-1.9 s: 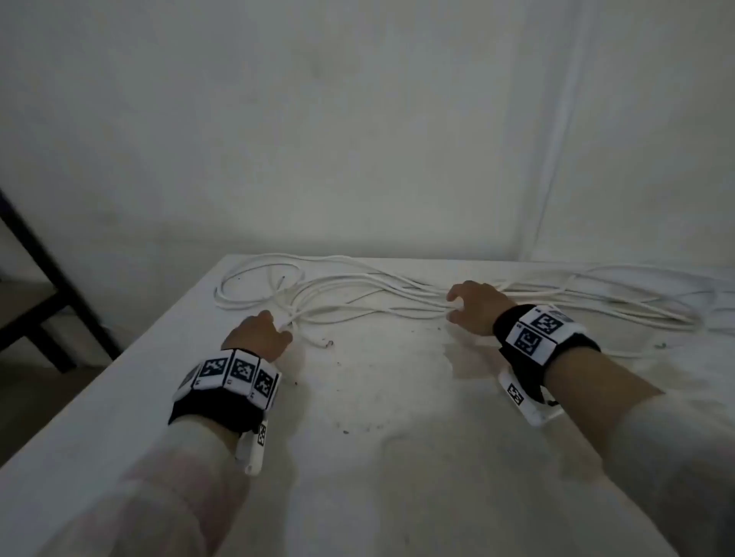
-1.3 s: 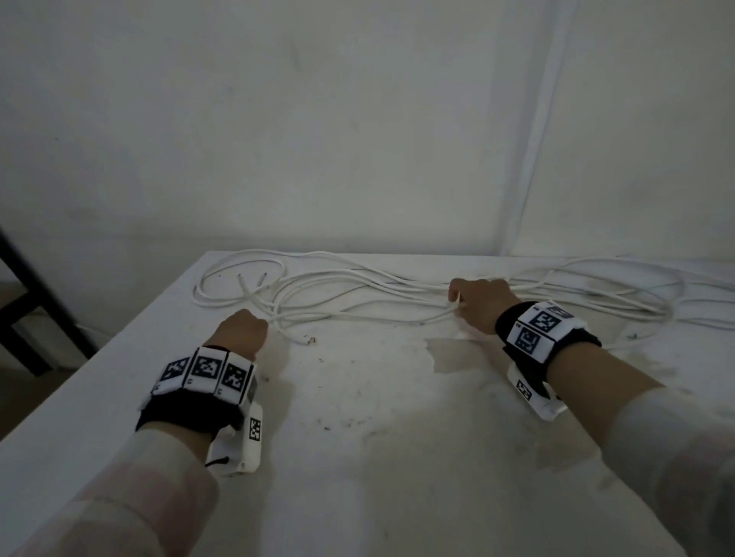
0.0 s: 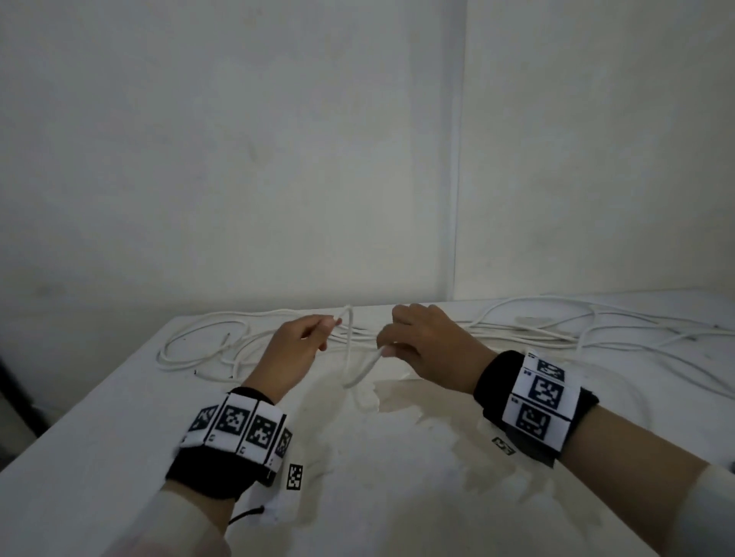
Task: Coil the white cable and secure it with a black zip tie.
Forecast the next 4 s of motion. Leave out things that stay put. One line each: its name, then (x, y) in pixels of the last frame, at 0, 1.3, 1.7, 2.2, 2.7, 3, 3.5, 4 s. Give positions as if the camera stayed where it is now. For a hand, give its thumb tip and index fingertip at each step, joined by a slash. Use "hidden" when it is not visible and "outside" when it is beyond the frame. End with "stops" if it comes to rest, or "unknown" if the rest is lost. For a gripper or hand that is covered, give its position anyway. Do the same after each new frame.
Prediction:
white cable: (362, 372) (377, 356) (378, 362) (375, 357) (398, 341) stops
left hand: (327, 314)/(342, 319) (366, 325)/(377, 340) (368, 324)/(380, 347) (362, 316)/(372, 340) (347, 326)/(364, 333) (378, 336)/(371, 336) (369, 330)/(365, 337) (378, 329)/(383, 350)
right hand: (379, 345)/(383, 351) (398, 301)/(394, 313) (380, 321)/(379, 338) (383, 311)/(388, 346) (405, 298)/(412, 323) (407, 298)/(416, 326) (403, 307)/(409, 332) (416, 306)/(418, 328)

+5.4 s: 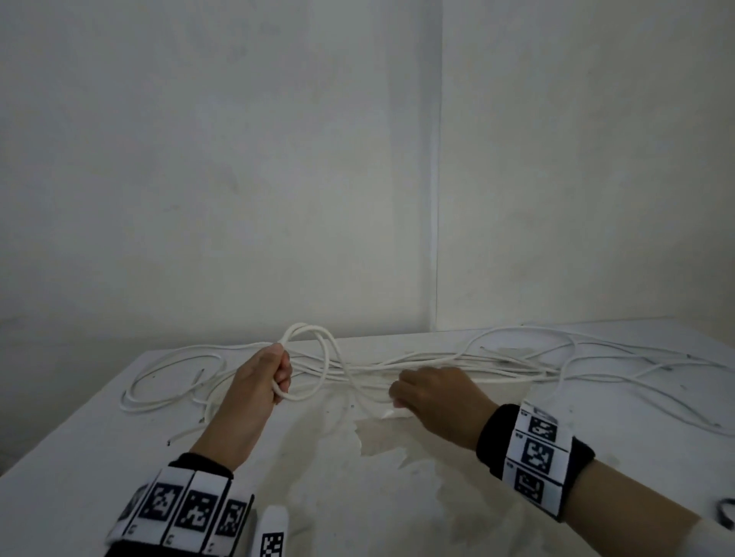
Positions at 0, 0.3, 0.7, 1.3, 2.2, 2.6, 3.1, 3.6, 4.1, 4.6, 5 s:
white cable: (312, 362) (336, 368) (367, 424) (391, 410) (394, 377) (380, 370) (295, 331) (339, 363) (387, 423) (399, 415) (399, 420)
left hand: (274, 346)/(281, 371) (322, 355)/(329, 379) (366, 370)/(381, 402) (372, 363)/(363, 389) (356, 345)/(371, 373) (341, 338)/(354, 363) (246, 311)/(260, 330) (311, 340)/(325, 362) (376, 369)/(375, 399) (380, 357)/(381, 398) (380, 363)/(382, 403)
right hand: (398, 405)/(405, 406) (362, 415)/(370, 422) (357, 395)/(369, 382) (376, 341)/(378, 364) (396, 338)/(385, 343) (404, 335)/(389, 347) (425, 356)/(421, 365) (358, 437)/(364, 439) (375, 377)/(388, 374) (401, 338)/(413, 348) (407, 347)/(410, 353)

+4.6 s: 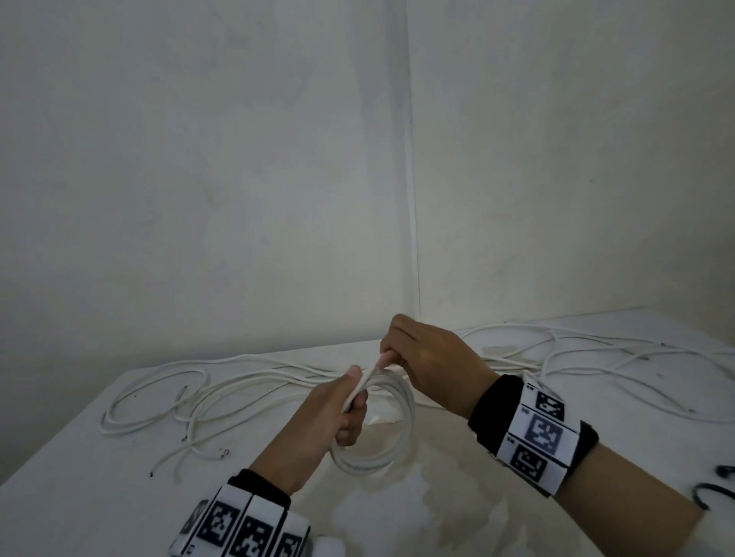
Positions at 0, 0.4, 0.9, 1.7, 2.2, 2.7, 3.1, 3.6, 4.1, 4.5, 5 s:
white cable: (377, 423) (377, 428) (377, 416) (385, 428) (366, 419) (369, 403) (374, 400) (365, 389) (373, 389) (372, 431) (374, 412)
left hand: (357, 365)/(358, 407) (356, 371)/(358, 412) (352, 363)/(355, 402) (362, 363)/(361, 405) (342, 370)/(331, 408) (341, 361)/(335, 400) (350, 357)/(345, 396) (334, 352)/(331, 390) (335, 365)/(353, 400) (348, 354)/(369, 413) (342, 364)/(360, 409)
right hand: (375, 346)/(389, 354) (383, 354)/(386, 360) (389, 340)/(391, 353) (370, 362)/(367, 368) (390, 356)/(389, 357) (365, 381)/(366, 349) (373, 377)/(373, 388) (376, 388)/(368, 380) (383, 367)/(371, 358) (371, 394)/(360, 399) (382, 363)/(364, 367)

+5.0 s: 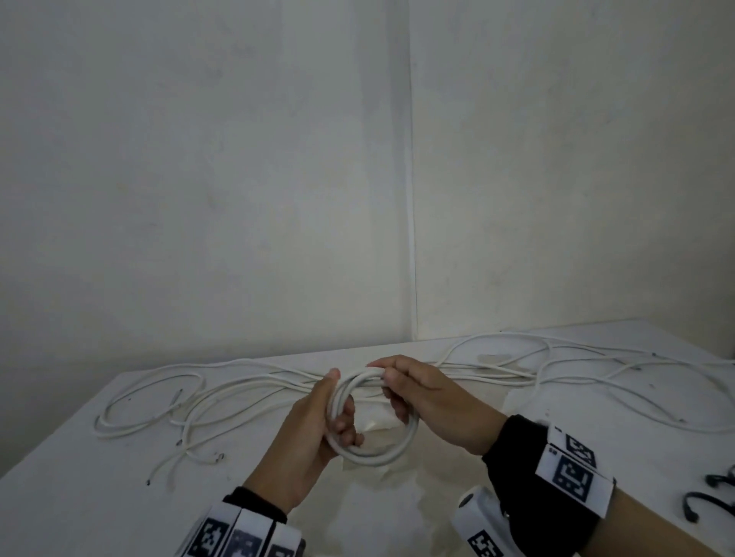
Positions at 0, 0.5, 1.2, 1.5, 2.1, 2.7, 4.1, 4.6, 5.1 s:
white cable: (372, 417) (383, 433) (410, 433) (431, 422) (509, 426) (625, 489) (533, 449) (473, 436) (441, 446)
black zip tie: hidden hidden hidden hidden hidden hidden (635, 430) (546, 448) (446, 421)
left hand: (341, 369)/(358, 413) (370, 373)/(360, 412) (388, 377)/(388, 411) (415, 378)/(422, 400) (498, 377)/(503, 404) (585, 413)/(601, 458) (501, 390)/(513, 429) (441, 382)/(452, 419) (419, 393)/(429, 428)
right hand: (381, 368)/(362, 372) (390, 370)/(362, 379) (407, 369)/(385, 372) (438, 365)/(412, 366) (520, 365)/(491, 366) (638, 419)/(600, 420) (651, 453)/(667, 436) (514, 418)/(521, 416) (450, 405)/(472, 402)

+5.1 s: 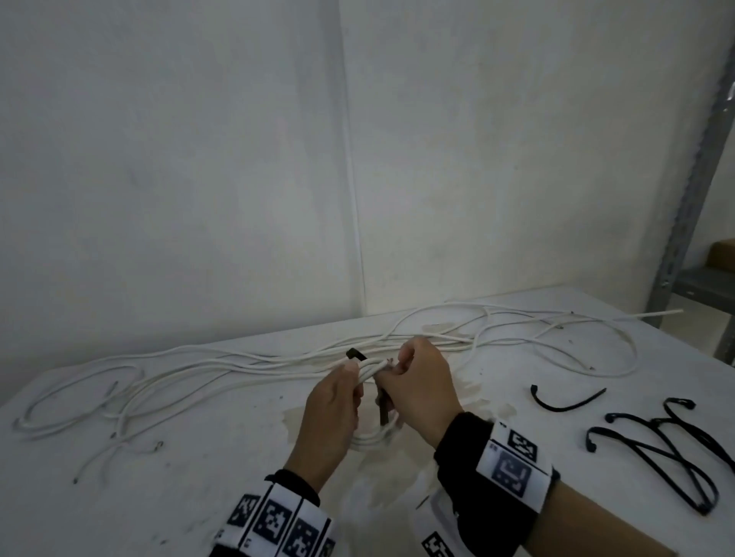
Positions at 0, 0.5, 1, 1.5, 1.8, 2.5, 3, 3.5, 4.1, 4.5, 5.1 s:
white cable: (372, 408) (358, 399) (361, 411) (364, 412) (357, 414) (337, 410) (358, 423) (369, 429) (380, 428) (370, 428) (319, 415)
black zip tie: (377, 385) (348, 378) (356, 368) (356, 372) (350, 372) (323, 360) (352, 367) (365, 346) (380, 332) (373, 330) (304, 333)
left hand: (352, 361)/(360, 392) (329, 354)/(352, 349) (337, 350)/(359, 360) (338, 347)/(360, 356) (331, 347)/(352, 357) (312, 347)/(333, 350) (346, 359)/(362, 366) (359, 358)/(374, 374) (376, 353)/(387, 370) (371, 357)/(380, 372) (304, 347)/(310, 370)
right hand: (382, 369)/(400, 364) (362, 400)/(338, 394) (358, 367)/(363, 389) (358, 369)/(370, 393) (353, 370)/(365, 396) (332, 347)/(336, 349) (348, 321)/(347, 339) (352, 331)/(363, 355) (369, 316)/(375, 338) (361, 313)/(368, 337) (333, 344)/(329, 387)

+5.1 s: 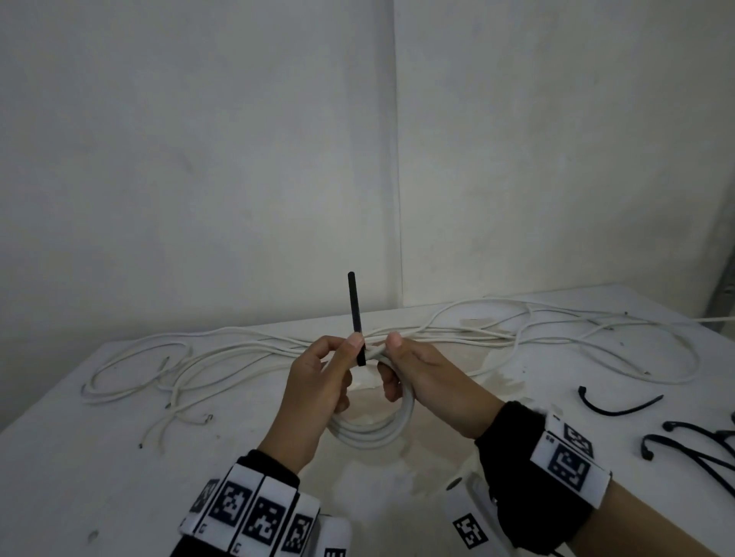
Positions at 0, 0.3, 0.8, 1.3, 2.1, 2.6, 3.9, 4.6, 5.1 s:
white cable: (371, 400) (366, 395) (346, 388) (313, 400) (213, 439) (59, 511) hidden hidden (10, 547)
black zip tie: (356, 319) (353, 318) (338, 315) (310, 327) (215, 368) (84, 426) hidden hidden hidden
white cable: (442, 338) (442, 338) (442, 338) (442, 338) (442, 338) (442, 338) (442, 338) (287, 329) (296, 301)
left hand: (357, 333)/(361, 355) (342, 329)/(359, 348) (308, 347)/(332, 367) (282, 360)/(300, 380) (184, 413)/(198, 418) (29, 484)/(48, 486) (158, 384)/(157, 378) (194, 417)/(177, 414) (196, 397)/(193, 402)
right hand: (386, 331)/(382, 373) (382, 333)/(372, 361) (364, 354)/(353, 370) (332, 364)/(314, 367) (247, 399)/(223, 396) (181, 424)/(186, 400) (314, 370)/(323, 358) (330, 337)/(332, 344) (351, 304)/(344, 306)

